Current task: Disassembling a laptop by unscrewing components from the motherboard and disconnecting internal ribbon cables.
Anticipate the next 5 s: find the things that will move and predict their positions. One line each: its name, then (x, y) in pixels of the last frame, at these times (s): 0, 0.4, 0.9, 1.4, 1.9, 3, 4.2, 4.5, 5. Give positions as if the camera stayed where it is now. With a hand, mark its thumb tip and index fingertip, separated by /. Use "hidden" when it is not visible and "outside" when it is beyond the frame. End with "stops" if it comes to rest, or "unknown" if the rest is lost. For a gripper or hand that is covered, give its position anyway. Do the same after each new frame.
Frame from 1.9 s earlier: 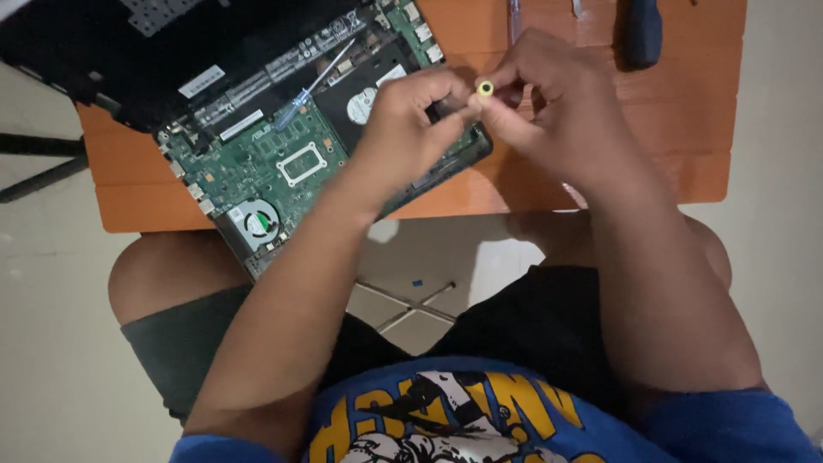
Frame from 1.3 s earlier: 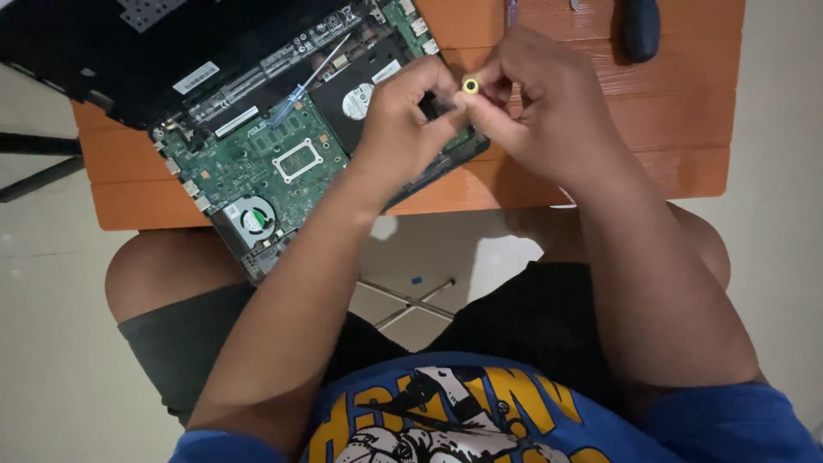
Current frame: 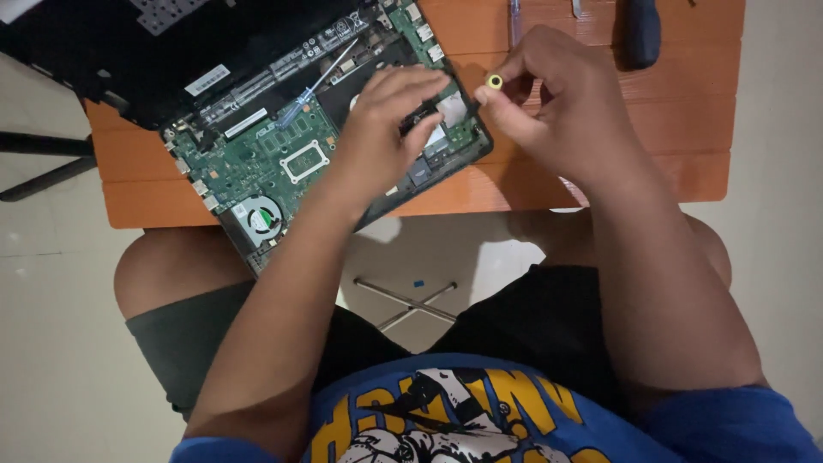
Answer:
left hand: (441, 115)/(447, 80) (437, 123)/(447, 96) (404, 115)/(442, 91) (405, 108)/(409, 87) (400, 121)/(393, 117) (407, 154)/(382, 142) (407, 121)/(387, 116) (473, 116)/(489, 102) (468, 117)/(479, 105)
right hand: (481, 88)/(505, 91) (504, 71)/(511, 75) (548, 33)/(526, 54) (514, 55)/(472, 89) (524, 51)/(504, 64) (497, 62)/(508, 68) (474, 97)/(486, 92) stops

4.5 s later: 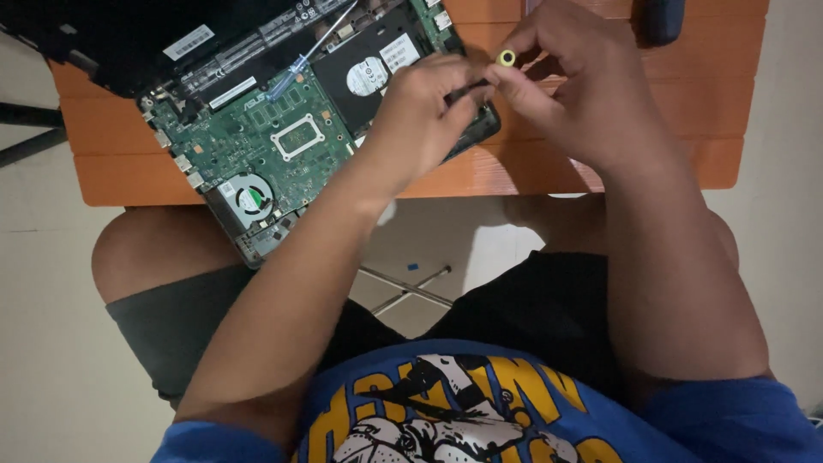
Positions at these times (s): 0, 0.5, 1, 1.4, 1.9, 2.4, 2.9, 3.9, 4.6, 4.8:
black screwdriver with yellow cap: (498, 69) (500, 72) (499, 75) (490, 74) (486, 58) (498, 48) (488, 53) (483, 46) (520, 36) (521, 46)
small screwdriver with clear blue handle: (310, 54) (310, 54) (310, 54) (310, 54) (313, 53) (324, 53) (349, 75) (362, 69) stops
left hand: (486, 92)/(503, 77) (480, 93)/(494, 79) (379, 107)/(367, 69) (295, 84)/(273, 64) (313, 82)/(293, 66) (314, 81)/(301, 70) (343, 93)/(335, 80) (389, 127)/(371, 88) (386, 126)/(370, 100) (386, 127)/(370, 99)
right hand: (490, 69)/(507, 70) (494, 71)/(507, 66) (496, 70)/(501, 69) (483, 70)/(491, 76) (468, 73)/(479, 91) (480, 60)/(485, 83) (469, 62)/(469, 81) (468, 56)/(467, 76) (507, 32)/(505, 47) (508, 40)/(504, 60)

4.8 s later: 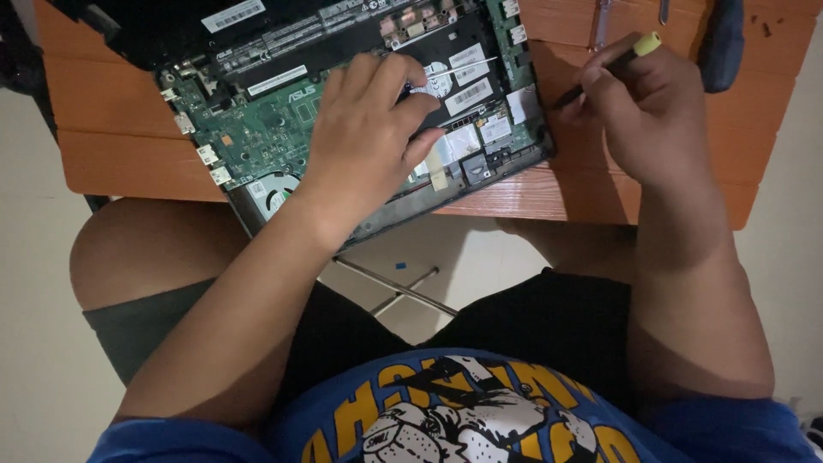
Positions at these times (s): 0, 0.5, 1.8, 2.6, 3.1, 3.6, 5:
black screwdriver with yellow cap: (601, 75) (591, 86) (570, 103) (580, 96) (589, 93) (585, 95) (583, 97)
left hand: (438, 136)/(429, 105) (437, 135)/(428, 104) (510, 89)/(546, 69) (549, 123)/(549, 112) (541, 95)/(569, 74) (528, 91)/(562, 76) (530, 91)/(565, 74)
right hand: (590, 66)/(578, 85) (576, 82)/(567, 96) (554, 111)/(559, 111) (594, 103)/(592, 83) (595, 87)/(593, 95) (594, 90)/(588, 96) (586, 95)/(590, 96)

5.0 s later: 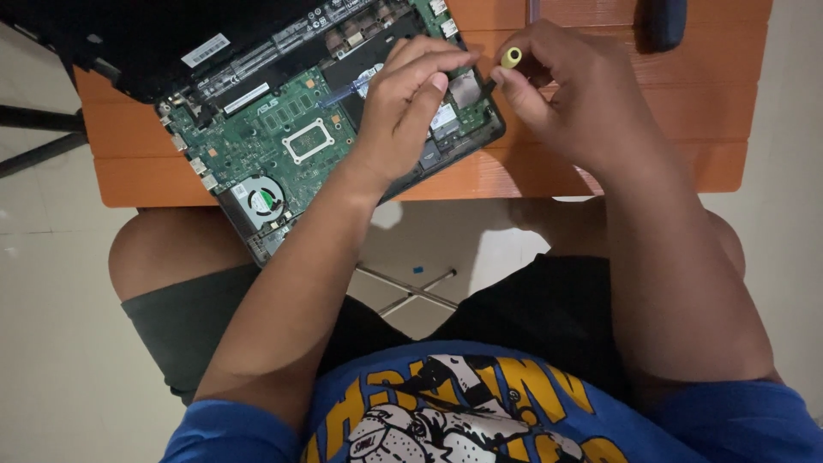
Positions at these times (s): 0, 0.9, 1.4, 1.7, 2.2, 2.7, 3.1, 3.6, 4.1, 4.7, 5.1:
left hand: (440, 74)/(476, 55) (439, 75)/(476, 57) (457, 88)/(479, 66) (489, 91)/(504, 86) (498, 100)/(474, 97) (488, 92)/(498, 86) (498, 101)/(480, 84) (489, 83)/(470, 94) (493, 94)/(491, 89) (487, 92)/(502, 85) (488, 94)/(500, 83)
right hand: (501, 72)/(506, 71) (500, 79)/(511, 77) (493, 79)/(517, 85) (499, 76)/(513, 81) (493, 78)/(507, 80) (492, 69)/(513, 76) (485, 72)/(510, 73) (487, 70)/(508, 71) (484, 69)/(503, 73) (495, 60)/(519, 66) (491, 62)/(519, 62)

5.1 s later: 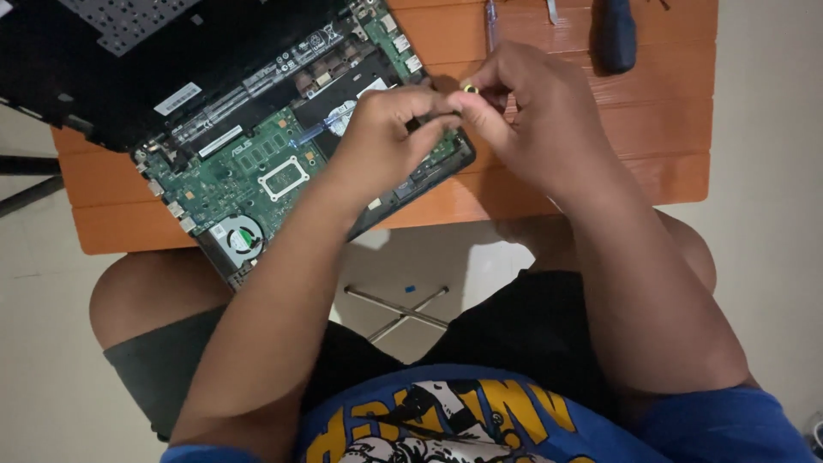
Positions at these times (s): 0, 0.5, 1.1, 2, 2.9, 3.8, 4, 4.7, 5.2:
left hand: (455, 125)/(465, 115) (462, 121)/(435, 128) (458, 130)/(465, 105) (461, 129)/(443, 120) (453, 125)/(436, 123) (465, 119)/(430, 124) (456, 122)/(465, 109) (459, 113)/(424, 122) (469, 118)/(437, 125)
right hand: (452, 98)/(479, 97) (445, 103)/(477, 105) (451, 104)/(479, 101) (446, 105)/(476, 103) (450, 97)/(479, 101) (454, 93)/(484, 95) (453, 97)/(482, 98) (446, 96)/(500, 116) (461, 97)/(488, 98)

